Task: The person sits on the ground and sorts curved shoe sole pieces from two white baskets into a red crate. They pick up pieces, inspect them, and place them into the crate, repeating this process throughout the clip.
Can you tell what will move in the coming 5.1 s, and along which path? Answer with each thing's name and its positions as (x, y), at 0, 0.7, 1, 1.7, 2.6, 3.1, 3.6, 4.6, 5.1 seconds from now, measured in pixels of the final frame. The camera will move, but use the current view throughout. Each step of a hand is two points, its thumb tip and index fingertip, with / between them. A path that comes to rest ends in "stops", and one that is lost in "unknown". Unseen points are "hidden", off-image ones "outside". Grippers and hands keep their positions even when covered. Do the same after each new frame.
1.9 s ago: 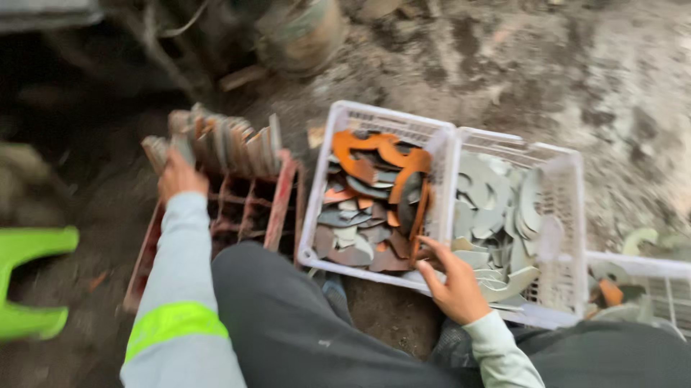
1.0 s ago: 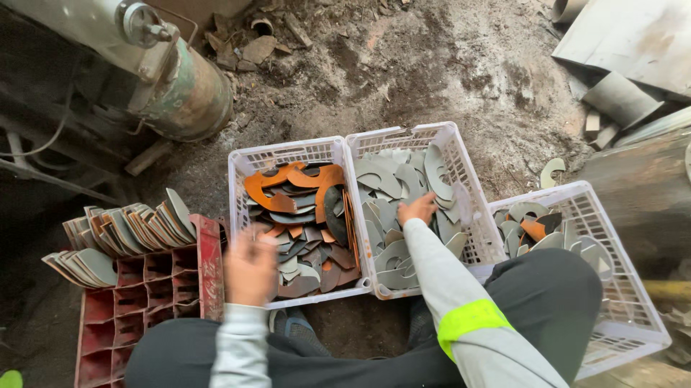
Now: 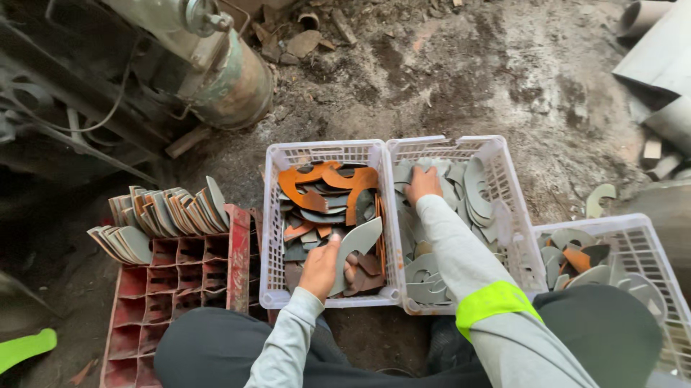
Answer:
stack of grey curved sole pieces: (354, 248) (344, 244) (375, 261) (352, 277) (412, 232) (367, 264) (360, 277) (350, 278) (311, 272)
brown-orange curved sole piece: (296, 192) (296, 192) (296, 192) (296, 192) (321, 196) (354, 260) hidden hidden hidden
left hand: (333, 236)/(350, 260) (360, 259)/(353, 255) (389, 282)/(383, 270) (334, 244)/(343, 239) (321, 205)/(321, 198) (351, 245)/(358, 240) (344, 252)/(347, 234) (340, 249)/(341, 225) (318, 254)/(304, 233)
right hand: (407, 187)/(415, 169) (437, 206)/(440, 196) (396, 264)/(391, 250) (368, 290)/(357, 267) (421, 242)/(414, 233) (384, 270)/(382, 253) (370, 293)/(373, 263) (369, 303)/(362, 263) (341, 300)/(331, 257)

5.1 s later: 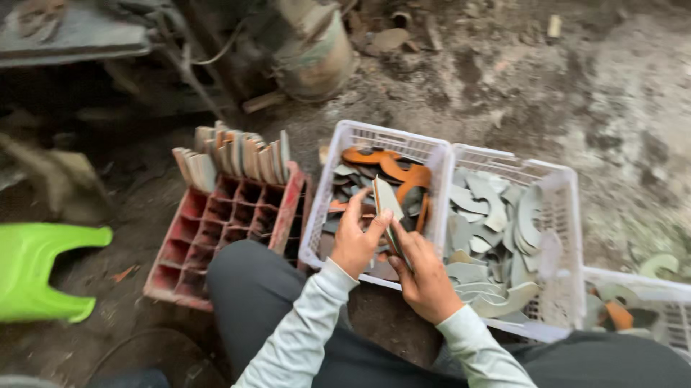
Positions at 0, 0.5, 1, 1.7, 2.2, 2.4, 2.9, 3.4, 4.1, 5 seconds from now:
stack of grey curved sole pieces: (390, 216) (198, 158) (210, 163) (212, 160) (227, 172) stops
stack of grey curved sole pieces: hidden hidden hidden hidden (456, 232) (450, 247) (444, 259) (403, 241) (439, 264) (456, 246)
left hand: (383, 215)/(374, 194) (193, 160)/(187, 158) (216, 176)/(208, 169) (250, 166)/(229, 165) (396, 250)/(389, 245) (395, 245)/(389, 241) (435, 244)/(431, 235) (397, 208)/(411, 221) (429, 244)/(441, 239) (416, 230)/(423, 231)
right hand: (392, 261)/(396, 219) (368, 247)/(383, 201) (401, 261)/(403, 235) (491, 225)/(495, 215) (440, 247)/(466, 228) (449, 243)/(464, 238) (457, 230)/(464, 213) (481, 272)/(482, 261) (452, 244)/(477, 219) (476, 246)/(495, 231)

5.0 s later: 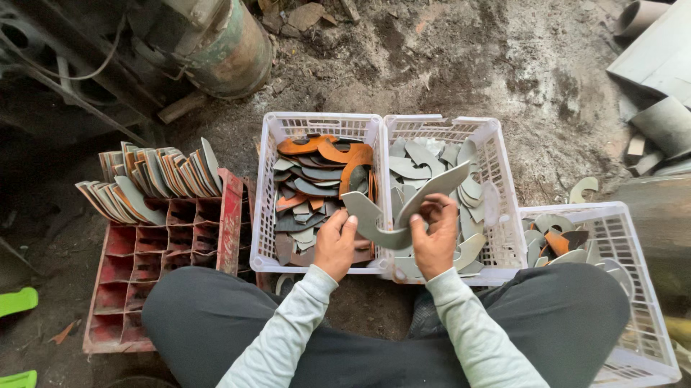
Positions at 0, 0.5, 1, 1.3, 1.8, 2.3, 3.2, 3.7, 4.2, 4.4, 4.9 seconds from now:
stack of grey curved sole pieces: (395, 224) (362, 220) (345, 223) (286, 205) (288, 217) (301, 222) (350, 239) (351, 225) (340, 224) (342, 226) (337, 223)
black curved sole piece: (355, 191) (355, 191) (355, 191) (357, 192) (366, 181) (363, 199) (356, 242) hidden hidden hidden hidden
left hand: (353, 218)/(362, 217) (347, 215)/(358, 210) (328, 202)/(332, 191) (276, 186)/(268, 164) (285, 191)/(275, 177) (287, 191)/(281, 187) (340, 209)/(339, 200) (341, 209)/(345, 193) (325, 202)/(331, 189) (330, 204)/(334, 189) (328, 216)/(316, 198)
right hand: (414, 219)/(428, 201) (367, 249)/(371, 225) (365, 248)/(358, 236) (372, 190)/(366, 188) (352, 198)/(359, 191) (379, 183)/(373, 179) (362, 242)/(353, 218) (363, 249)/(358, 216) (353, 259)/(348, 222) (351, 261)/(346, 222) (346, 272)/(338, 223)

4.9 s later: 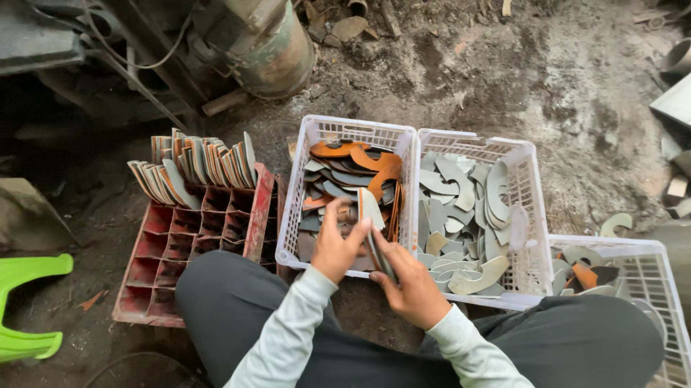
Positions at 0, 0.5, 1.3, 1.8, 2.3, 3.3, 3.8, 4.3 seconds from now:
stack of grey curved sole pieces: (374, 228) (191, 173) (170, 172) (186, 186) (192, 185) stops
stack of grey curved sole pieces: (496, 192) (496, 192) (496, 192) (496, 192) (498, 196) (484, 195) (384, 232) (353, 213)
left hand: (362, 220)/(352, 202) (177, 171)/(172, 168) (177, 187)/(158, 175) (198, 186)/(178, 198) (356, 228)/(354, 229) (374, 232)/(369, 228) (363, 206)/(364, 194) (346, 190)/(344, 171)
right hand: (374, 277)/(374, 229) (386, 257)/(397, 216) (397, 251)/(396, 236) (535, 200)/(534, 193) (484, 215)/(498, 203) (463, 214)/(484, 203) (400, 271)/(391, 239) (372, 231)/(366, 219)

